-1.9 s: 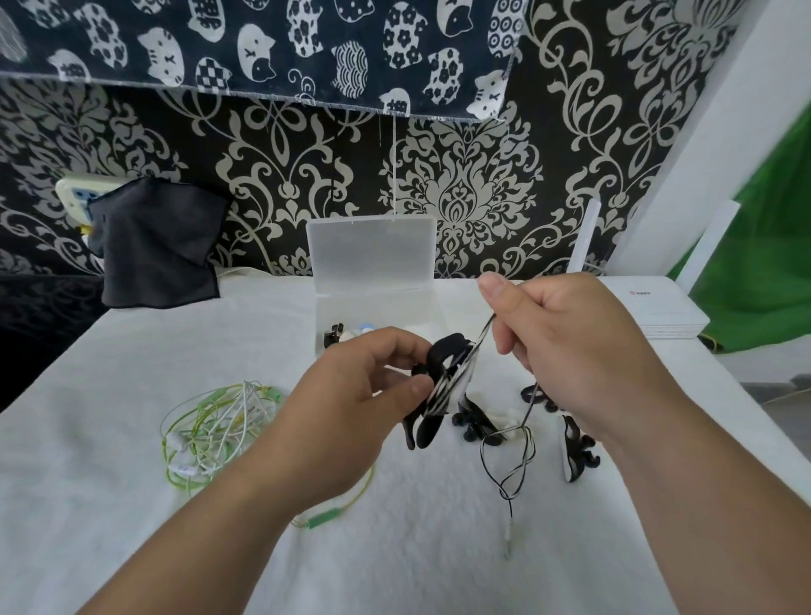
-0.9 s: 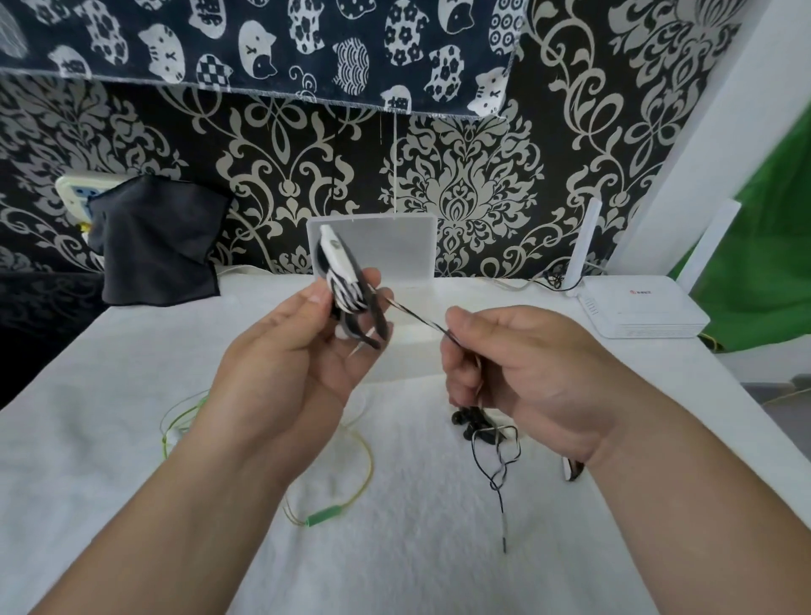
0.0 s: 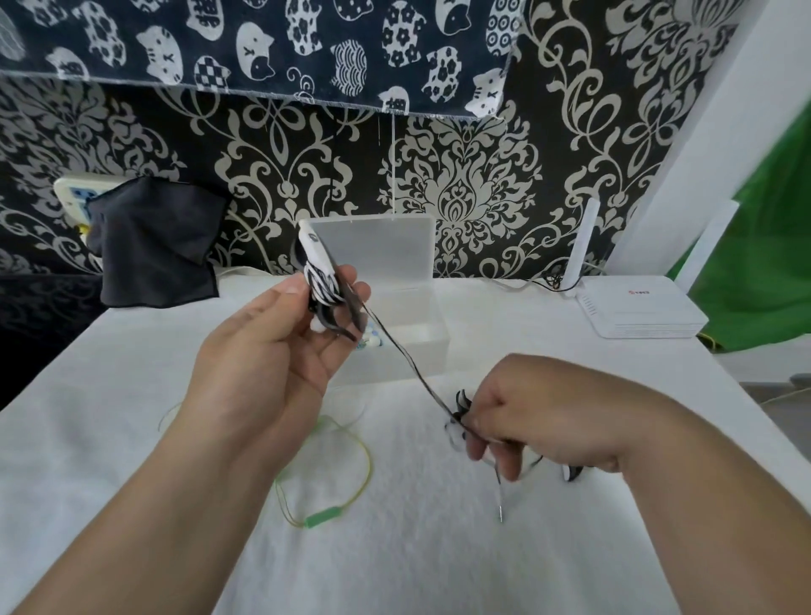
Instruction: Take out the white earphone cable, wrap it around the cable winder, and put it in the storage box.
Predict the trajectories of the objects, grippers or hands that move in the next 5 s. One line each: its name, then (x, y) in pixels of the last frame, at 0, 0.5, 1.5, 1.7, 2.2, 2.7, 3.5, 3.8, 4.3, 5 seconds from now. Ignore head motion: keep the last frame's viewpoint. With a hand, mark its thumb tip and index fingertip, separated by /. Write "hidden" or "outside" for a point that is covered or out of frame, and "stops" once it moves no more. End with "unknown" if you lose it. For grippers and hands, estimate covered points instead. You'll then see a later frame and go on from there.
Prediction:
black and white cable winder: (327, 281) (374, 303) (421, 366) (439, 386) (417, 334) (366, 320) (421, 367) (439, 375) (466, 382) (366, 298)
white and black earphone cable: (327, 288) (376, 312) (429, 361) (444, 379) (419, 345) (370, 331) (429, 364) (443, 371) (465, 385) (369, 308)
left hand: (302, 282)/(333, 273) (351, 303)/(387, 298) (409, 359)/(426, 350) (422, 376)/(443, 369) (400, 330)/(414, 314) (349, 315)/(366, 305) (408, 358)/(427, 357) (421, 367)/(443, 355) (448, 378)/(464, 355) (350, 300)/(360, 280)
right hand: (471, 424)/(476, 461) (397, 355)/(398, 387) (443, 328)/(453, 347) (455, 313)/(468, 329) (429, 344)/(431, 374) (393, 386)/(394, 418) (463, 307)/(454, 332) (476, 287)/(481, 322) (482, 282)/(493, 361) (412, 349)/(407, 389)

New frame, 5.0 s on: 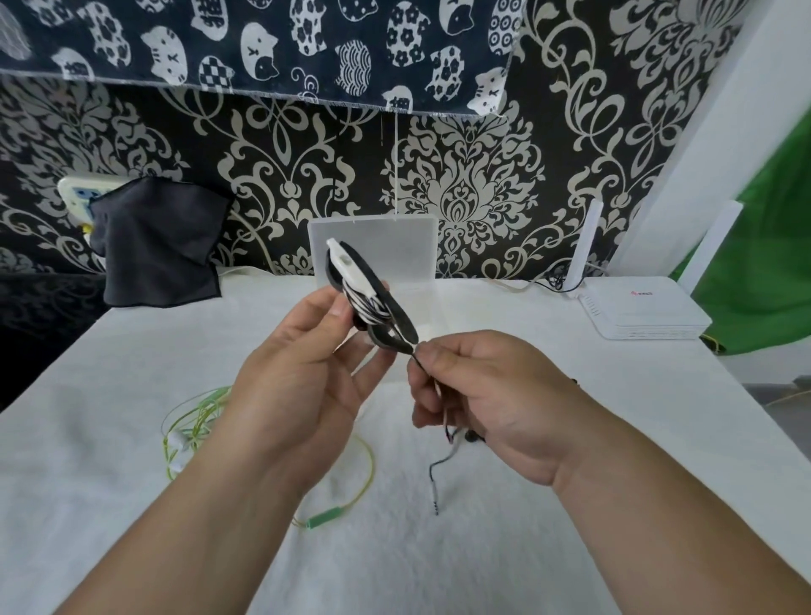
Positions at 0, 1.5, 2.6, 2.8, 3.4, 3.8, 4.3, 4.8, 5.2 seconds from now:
black and white cable winder: (370, 298) (443, 358) (428, 373) (434, 380) (452, 399) (408, 389) (384, 346) (385, 343) (382, 334)
white and black earphone cable: (373, 308) (442, 374) (438, 371) (445, 379) (455, 392) (404, 390) (375, 355) (376, 354) (373, 346)
left hand: (354, 300)/(364, 280) (426, 355)/(440, 342) (417, 367)/(429, 355) (425, 375)/(437, 367) (459, 415)/(469, 378) (432, 397)/(438, 343) (402, 358)/(382, 343) (420, 355)/(392, 319) (413, 346)/(391, 318)
right hand: (415, 350)/(411, 389) (435, 342)/(459, 401) (468, 303)/(490, 364) (469, 304)/(504, 363) (451, 347)/(485, 378) (416, 352)/(434, 379) (395, 345)/(387, 336) (392, 345)/(381, 340) (394, 338)/(387, 333)

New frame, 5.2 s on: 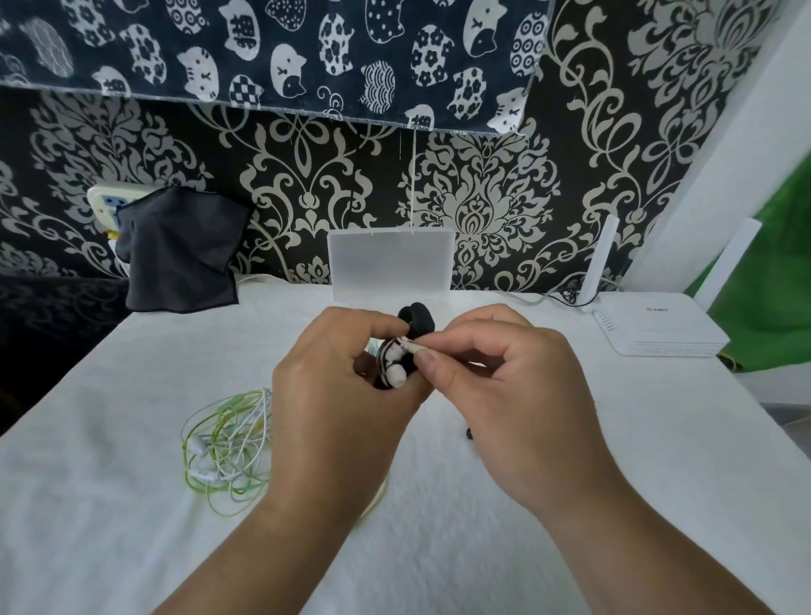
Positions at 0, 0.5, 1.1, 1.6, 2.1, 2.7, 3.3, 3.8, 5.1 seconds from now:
black and white cable winder: (404, 347) (424, 351) (434, 357) (420, 342) (433, 344) (434, 337) (442, 339) (452, 336) (440, 350)
white and black earphone cable: (395, 359) (417, 346) (437, 343) (420, 349) (434, 349) (434, 342) (435, 340) (447, 340) (448, 356)
left hand: (434, 360)/(414, 332) (459, 373)/(421, 323) (442, 330)/(416, 339) (403, 334)/(408, 329) (422, 333)/(409, 336) (418, 330)/(416, 329) (419, 345)/(426, 334) (431, 349)/(442, 341) (412, 350)/(422, 364)
right hand: (415, 352)/(409, 347) (440, 347)/(447, 347) (441, 352)/(445, 347) (421, 382)/(421, 332) (447, 351)/(446, 320) (449, 344)/(446, 315) (444, 359)/(442, 326) (444, 362)/(447, 308) (451, 347)/(424, 313)

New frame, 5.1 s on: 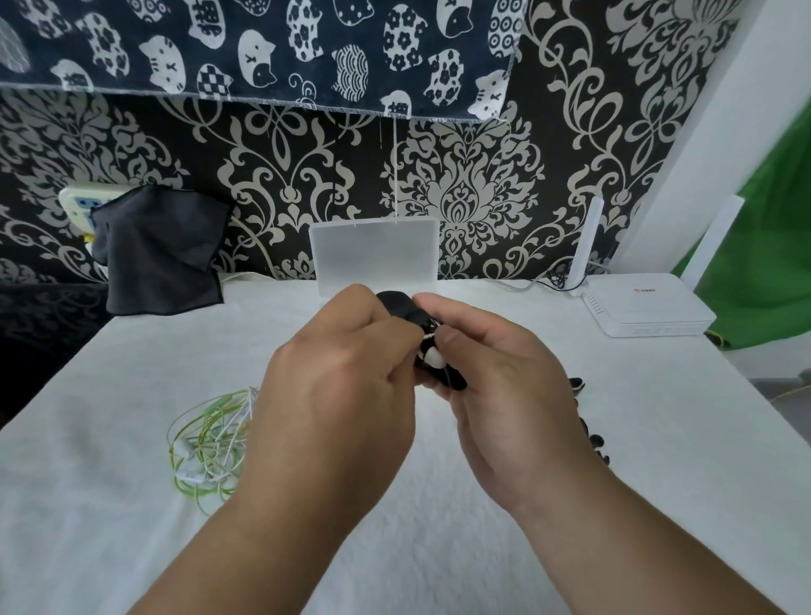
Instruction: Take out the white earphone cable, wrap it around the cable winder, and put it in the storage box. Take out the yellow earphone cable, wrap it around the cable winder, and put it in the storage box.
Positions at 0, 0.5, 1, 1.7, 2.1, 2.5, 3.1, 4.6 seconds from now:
white and black earphone cable: (432, 345) (427, 345) (420, 336) (428, 328) (429, 330) (428, 330) (420, 349) hidden
left hand: (395, 340)/(406, 354) (405, 349)/(422, 351) (405, 348)/(412, 349) (408, 344)/(429, 343) (408, 335)/(435, 335) (446, 357)/(417, 334) (456, 382)/(442, 325) (337, 367)/(332, 333)
right hand: (436, 335)/(406, 302) (431, 338)/(408, 301) (423, 337)/(405, 302) (433, 330)/(416, 293) (429, 335)/(410, 293) (440, 324)/(408, 290) (435, 341)/(421, 310) (389, 340)/(404, 339)

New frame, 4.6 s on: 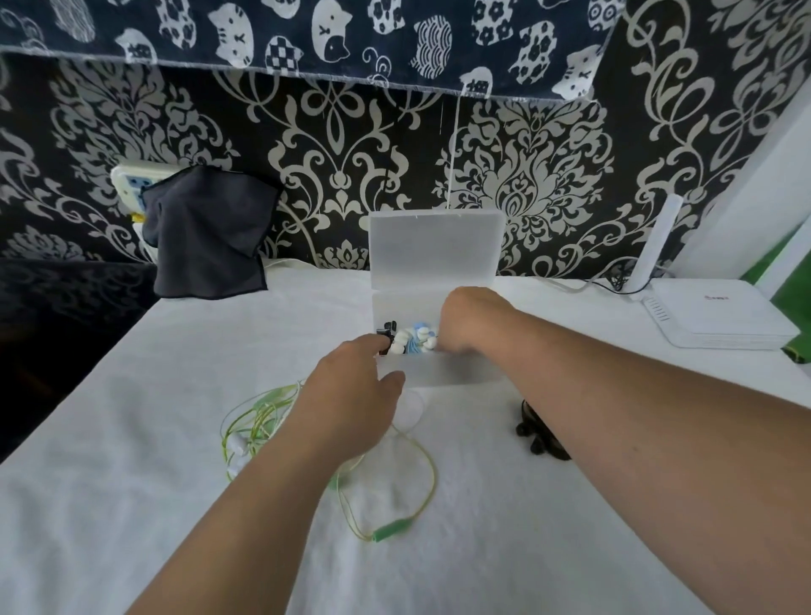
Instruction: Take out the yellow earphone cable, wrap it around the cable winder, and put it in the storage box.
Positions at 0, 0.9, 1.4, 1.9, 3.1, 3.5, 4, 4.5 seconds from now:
tangle of yellow, green and white earphones: (266, 431) (348, 454) (365, 436) (394, 457) (437, 460) (405, 415) (418, 503) (413, 463)
left hand: (395, 366)/(387, 329) (432, 452)/(442, 395) (350, 398)/(366, 396) (434, 388)/(433, 396) (451, 432)/(454, 396) (374, 405)/(351, 397) (384, 514)/(431, 453) (417, 405)/(415, 384)
right hand: (442, 338)/(460, 338) (463, 385)/(455, 406) (666, 284)/(643, 302) (495, 429)/(483, 352) (486, 336)/(484, 361) (616, 267)/(632, 319) (516, 376)/(515, 402) (536, 317)/(569, 354)

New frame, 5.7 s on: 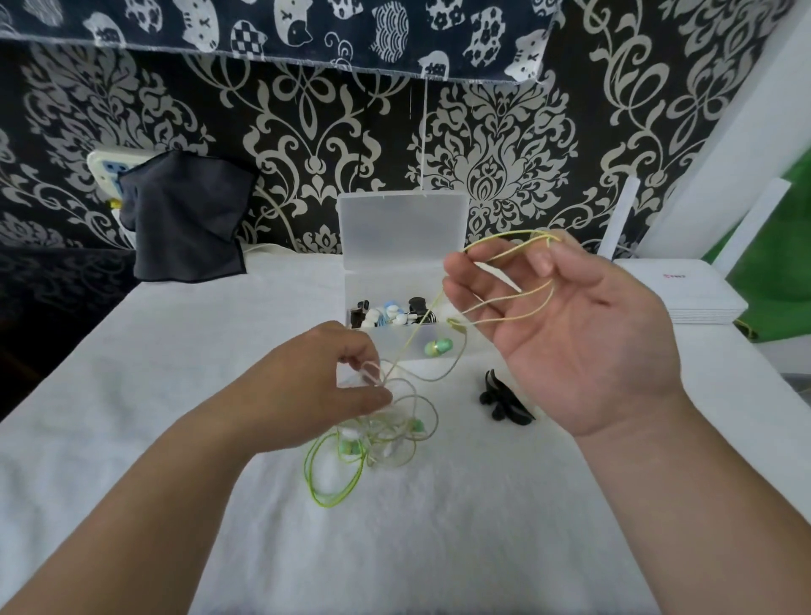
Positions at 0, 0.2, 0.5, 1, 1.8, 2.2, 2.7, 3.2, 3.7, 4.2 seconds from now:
tangle of yellow, green and white earphones: (378, 425) (355, 394) (342, 382) (354, 392) (388, 410) (395, 406) (401, 411) (401, 410) (395, 401) (396, 394)
left hand: (392, 392)/(373, 385) (374, 347)/(318, 364) (324, 292)/(290, 320) (346, 315)/(320, 325) (398, 345)/(362, 373) (396, 357)/(385, 360) (393, 362)/(406, 340) (411, 375)/(397, 359) (387, 345)/(380, 353) (378, 346)/(377, 353)
right hand: (538, 255)/(544, 276) (591, 257)/(592, 276) (476, 345)/(504, 364) (442, 375)/(455, 358) (421, 328)/(412, 350) (435, 318)/(421, 339) (438, 320)/(425, 349) (437, 305)/(424, 336) (431, 319)/(424, 352) (451, 315)/(431, 345)

